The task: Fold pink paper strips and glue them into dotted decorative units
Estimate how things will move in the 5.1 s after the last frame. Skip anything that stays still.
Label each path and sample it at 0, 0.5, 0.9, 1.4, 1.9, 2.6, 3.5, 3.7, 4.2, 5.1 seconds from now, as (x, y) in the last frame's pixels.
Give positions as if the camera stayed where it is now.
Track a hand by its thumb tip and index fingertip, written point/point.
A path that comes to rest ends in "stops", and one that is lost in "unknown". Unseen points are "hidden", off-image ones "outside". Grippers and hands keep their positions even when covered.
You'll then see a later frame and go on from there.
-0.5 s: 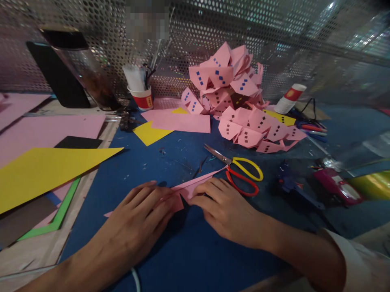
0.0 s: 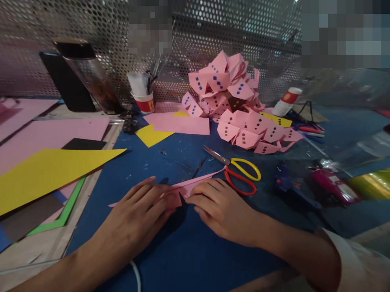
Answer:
folded pink paper strip: (179, 191) (175, 194) (177, 198) (179, 199) (177, 198) (176, 199) (176, 198) stops
left hand: (170, 207)/(179, 201) (164, 211)/(173, 206) (164, 212)/(176, 207) (170, 214)/(178, 210) (166, 210)/(174, 209) (166, 210)/(173, 209) (166, 212)/(175, 209) (166, 213)/(175, 209) (166, 214)/(176, 209) (166, 215)/(174, 213)
right hand: (200, 208)/(187, 204) (195, 217)/(183, 212) (198, 206)/(190, 201) (198, 207)/(191, 204) (188, 206)/(184, 207) (177, 201)/(176, 198) (178, 199)/(176, 196) (177, 197)/(178, 196) (180, 199)/(177, 197) (178, 201)/(177, 197)

